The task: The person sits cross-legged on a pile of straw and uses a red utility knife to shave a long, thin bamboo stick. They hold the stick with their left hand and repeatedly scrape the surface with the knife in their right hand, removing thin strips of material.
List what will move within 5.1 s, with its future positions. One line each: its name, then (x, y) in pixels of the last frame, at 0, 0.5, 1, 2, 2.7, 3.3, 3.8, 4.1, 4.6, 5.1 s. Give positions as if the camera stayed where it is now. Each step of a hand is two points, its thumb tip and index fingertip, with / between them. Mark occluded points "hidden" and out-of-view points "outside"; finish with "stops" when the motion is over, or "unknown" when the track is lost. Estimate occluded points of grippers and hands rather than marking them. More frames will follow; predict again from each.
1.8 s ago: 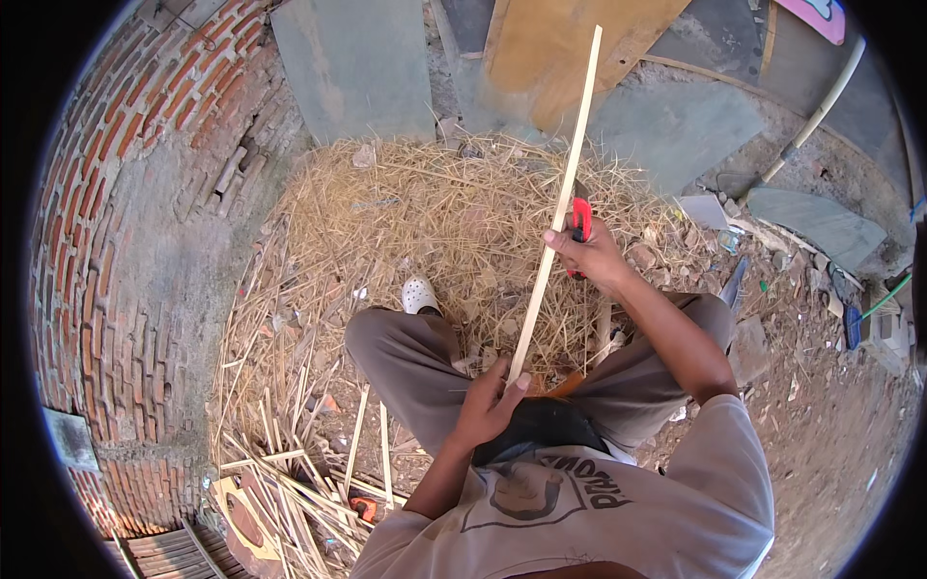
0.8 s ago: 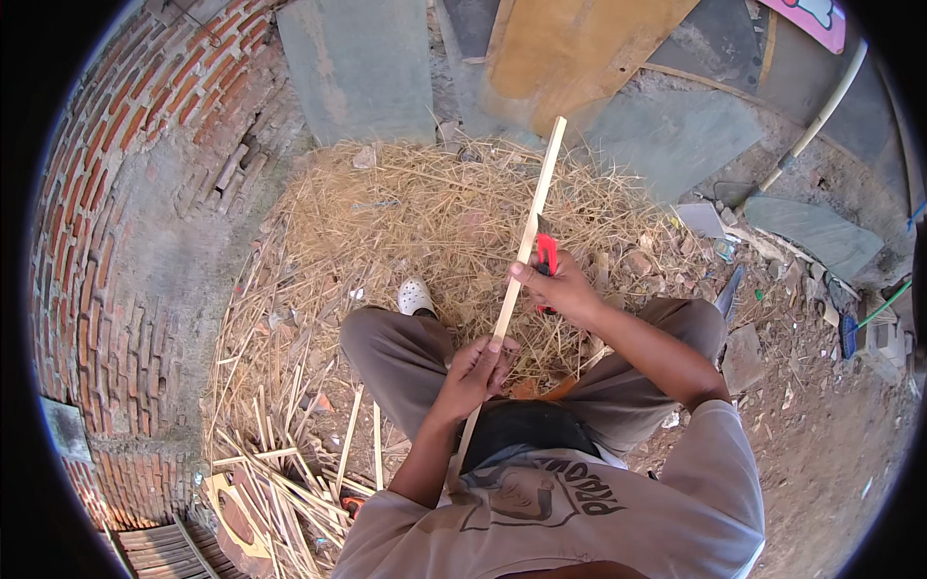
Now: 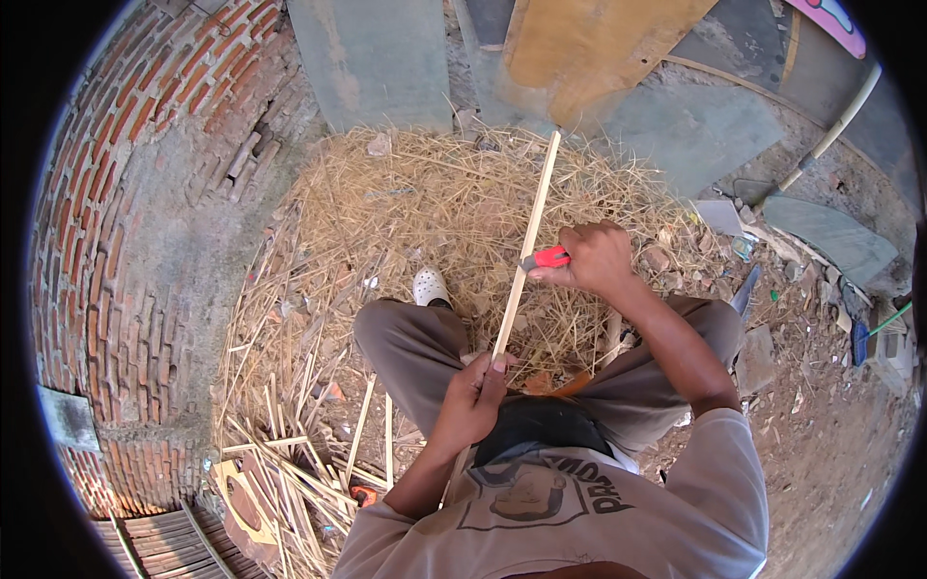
long thin bamboo stick: (510, 313) (511, 361) (511, 323) (526, 332) (509, 316) (554, 351) (512, 323) (511, 321) (489, 344) (510, 324)
red utility knife: (556, 258) (650, 164) (553, 276) (599, 173) (550, 277) (639, 159) (554, 278) (556, 260) (645, 162) (551, 271)
left hand: (502, 364)/(514, 366) (494, 415)/(511, 417) (496, 370)/(510, 353) (511, 395)/(531, 382) (494, 366)/(513, 356) (522, 409)/(540, 399) (497, 380)/(511, 363) (502, 382)/(511, 364) (481, 405)/(496, 395) (505, 395)/(505, 367)
right hand: (531, 278)/(576, 252) (629, 145)/(647, 177) (526, 302)/(571, 278) (585, 173)/(621, 184) (526, 300)/(565, 269) (616, 145)/(642, 172) (530, 302)/(570, 277) (532, 280)/(572, 260) (621, 143)/(634, 178) (525, 295)/(569, 274)

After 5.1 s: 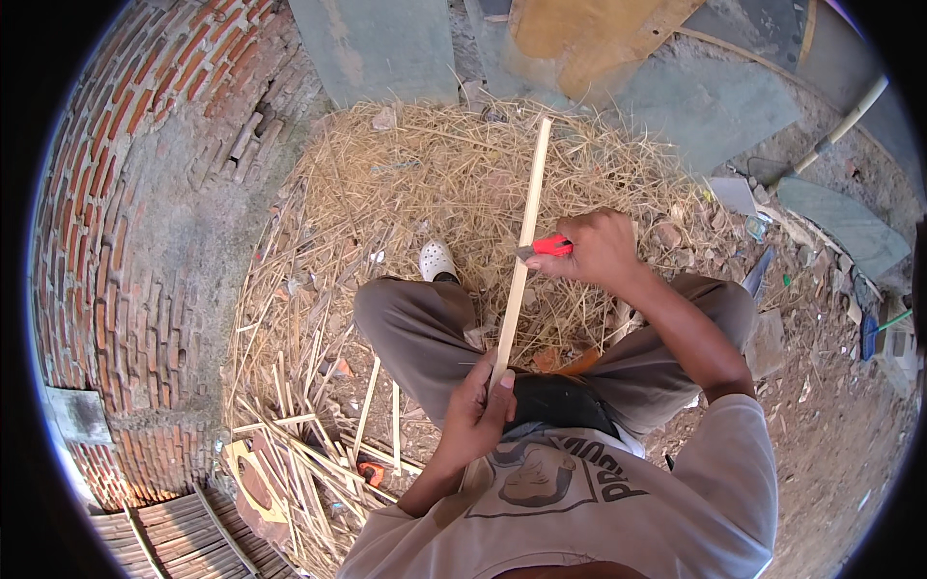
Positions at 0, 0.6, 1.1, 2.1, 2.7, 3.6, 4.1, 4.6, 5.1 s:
long thin bamboo stick: (514, 301) (526, 320) (534, 317) (514, 305) (508, 301) (500, 316) (509, 317) (503, 324) (505, 316)
red utility knife: (558, 246) (597, 174) (618, 186) (561, 231) (554, 246) (546, 274) (575, 205) (585, 214) (551, 257)
left hand: (509, 376)/(509, 345) (515, 393)/(516, 364) (513, 389)/(526, 378) (509, 299)/(522, 320) (506, 302)/(515, 324) (498, 325)/(507, 344) (510, 332)/(512, 352) (507, 346)/(509, 359) (508, 332)/(508, 343)
right hand: (530, 271)/(577, 249) (568, 180)/(603, 182) (582, 185)/(590, 205) (534, 258)/(578, 242) (529, 268)/(574, 236) (523, 300)/(561, 269) (545, 226)/(588, 212) (557, 223)/(593, 224) (527, 281)/(570, 249)

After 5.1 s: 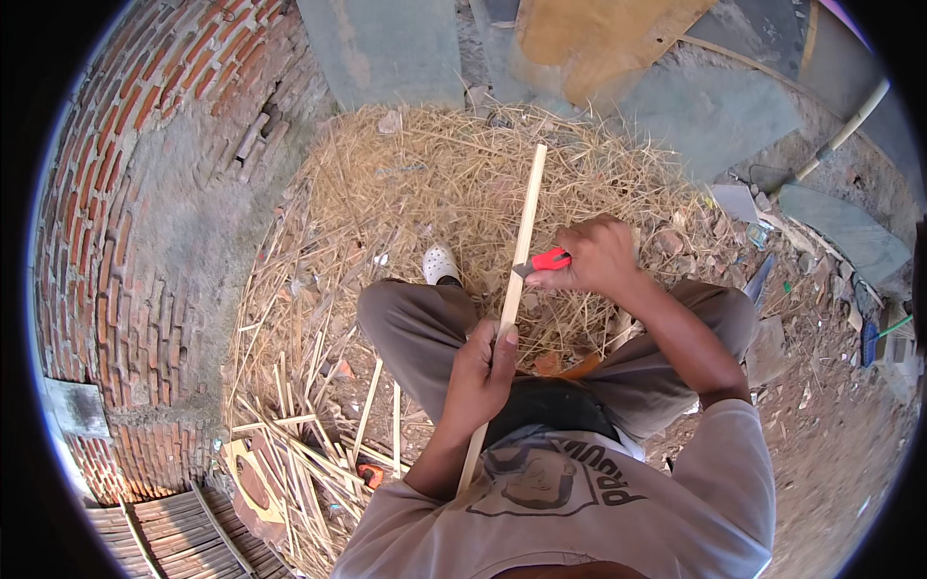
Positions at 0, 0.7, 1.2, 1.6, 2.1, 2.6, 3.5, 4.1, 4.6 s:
long thin bamboo stick: (508, 317) (512, 343) (512, 321) (514, 318) (521, 326) (511, 325) (525, 334) (514, 318) (512, 317)
red utility knife: (555, 261) (623, 165) (557, 259) (561, 247) (587, 196) (573, 240) (588, 194) (559, 267) (554, 255)
left hand: (511, 333)/(511, 344) (519, 366)/(524, 369) (512, 352)/(509, 322) (516, 348)/(510, 316) (523, 358)/(516, 327) (513, 356)/(511, 323) (525, 365)/(531, 334) (508, 354)/(507, 318) (511, 347)/(512, 316)
right hand: (531, 283)/(573, 253) (596, 157)/(621, 178) (530, 288)/(576, 263) (535, 272)/(580, 245) (558, 207)/(602, 201) (546, 248)/(583, 241) (559, 205)/(599, 203) (533, 286)/(573, 267) (527, 278)/(567, 253)

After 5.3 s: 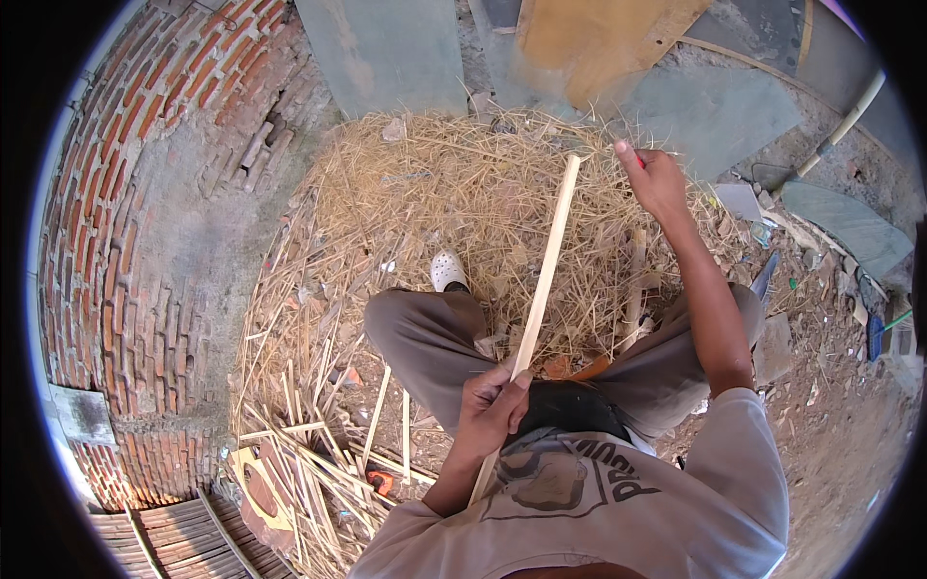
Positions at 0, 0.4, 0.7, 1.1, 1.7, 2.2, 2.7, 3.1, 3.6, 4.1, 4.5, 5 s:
long thin bamboo stick: (532, 330) (531, 324) (523, 320) (528, 323) (532, 333) (533, 334) (541, 347) (536, 338) (533, 352) (514, 340) (535, 351) (519, 350)
red utility knife: (639, 162) (604, 214) (608, 214) (583, 249) (582, 225) (585, 211) (627, 159) (602, 211) (587, 209) (621, 192) (593, 214) (617, 188)
left hand: (529, 379)/(535, 346) (527, 370)/(528, 332) (519, 370)/(519, 332) (524, 373)/(524, 334) (534, 375)/(531, 339) (535, 377)/(534, 342) (535, 394)/(540, 360) (529, 383)/(532, 350) (544, 407)/(550, 374) (513, 381)/(520, 351) (534, 399)/(535, 359) (515, 392)/(522, 358)
right hand: (612, 149)/(632, 182) (572, 223)/(601, 228) (579, 218)/(604, 224) (555, 270)/(588, 254) (554, 243)/(593, 232) (560, 223)/(596, 215) (612, 140)/(631, 177) (575, 215)/(604, 225) (580, 192)/(612, 203) (594, 190)/(615, 209) (566, 226)/(600, 225) (592, 174)/(612, 203)

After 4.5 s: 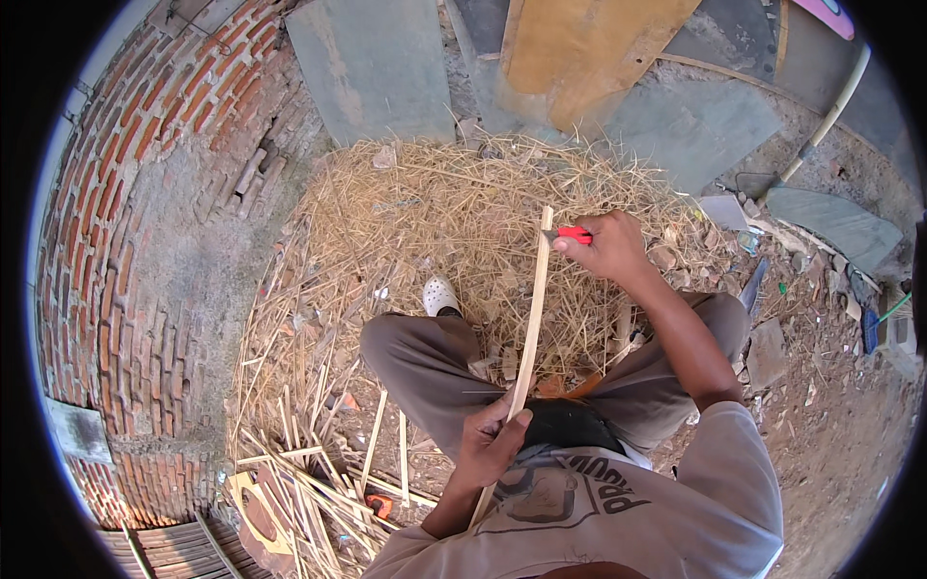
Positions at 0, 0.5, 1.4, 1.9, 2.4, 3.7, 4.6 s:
long thin bamboo stick: (526, 368) (511, 367) (512, 353) (547, 380) (506, 351) (508, 362) (508, 352)
red utility knife: (578, 234) (601, 208) (555, 270) (600, 185) (549, 292) (585, 216) (551, 265)
left hand: (527, 414)/(527, 376) (508, 408)/(514, 376) (513, 387)/(509, 356) (537, 421)/(541, 387) (504, 388)/(502, 355) (510, 400)/(505, 363) (508, 390)/(506, 354)
right hand: (552, 247)/(586, 244) (576, 196)/(597, 223) (525, 299)/(568, 277) (578, 188)/(610, 205) (527, 311)/(560, 289) (558, 223)/(589, 231) (527, 284)/(566, 264)

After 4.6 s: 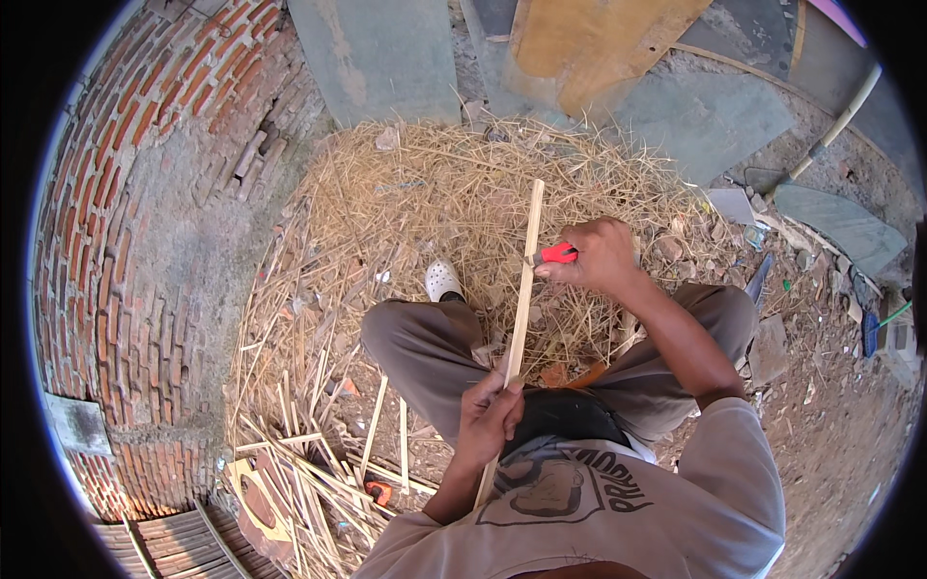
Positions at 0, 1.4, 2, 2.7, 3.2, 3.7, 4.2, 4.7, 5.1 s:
long thin bamboo stick: (517, 343) (520, 338) (537, 369) (512, 350) (520, 357) (510, 350) (518, 354) (529, 360) (512, 344)
red utility knife: (562, 253) (560, 261) (626, 172) (552, 274) (587, 206) (557, 277) (569, 240) (596, 185) (551, 305)
left hand: (517, 383)/(515, 345) (518, 376)/(516, 343) (529, 403)/(533, 371) (509, 378)/(504, 347) (521, 392)/(516, 360) (500, 377)/(514, 354) (506, 383)/(519, 362) (534, 404)/(535, 370) (501, 384)/(509, 355)
right hand: (538, 272)/(577, 253) (534, 287)/(577, 259) (597, 162)/(620, 196) (528, 301)/(570, 275) (564, 210)/(602, 212) (535, 288)/(575, 269) (537, 268)/(580, 255) (574, 194)/(610, 200) (529, 323)/(570, 291)

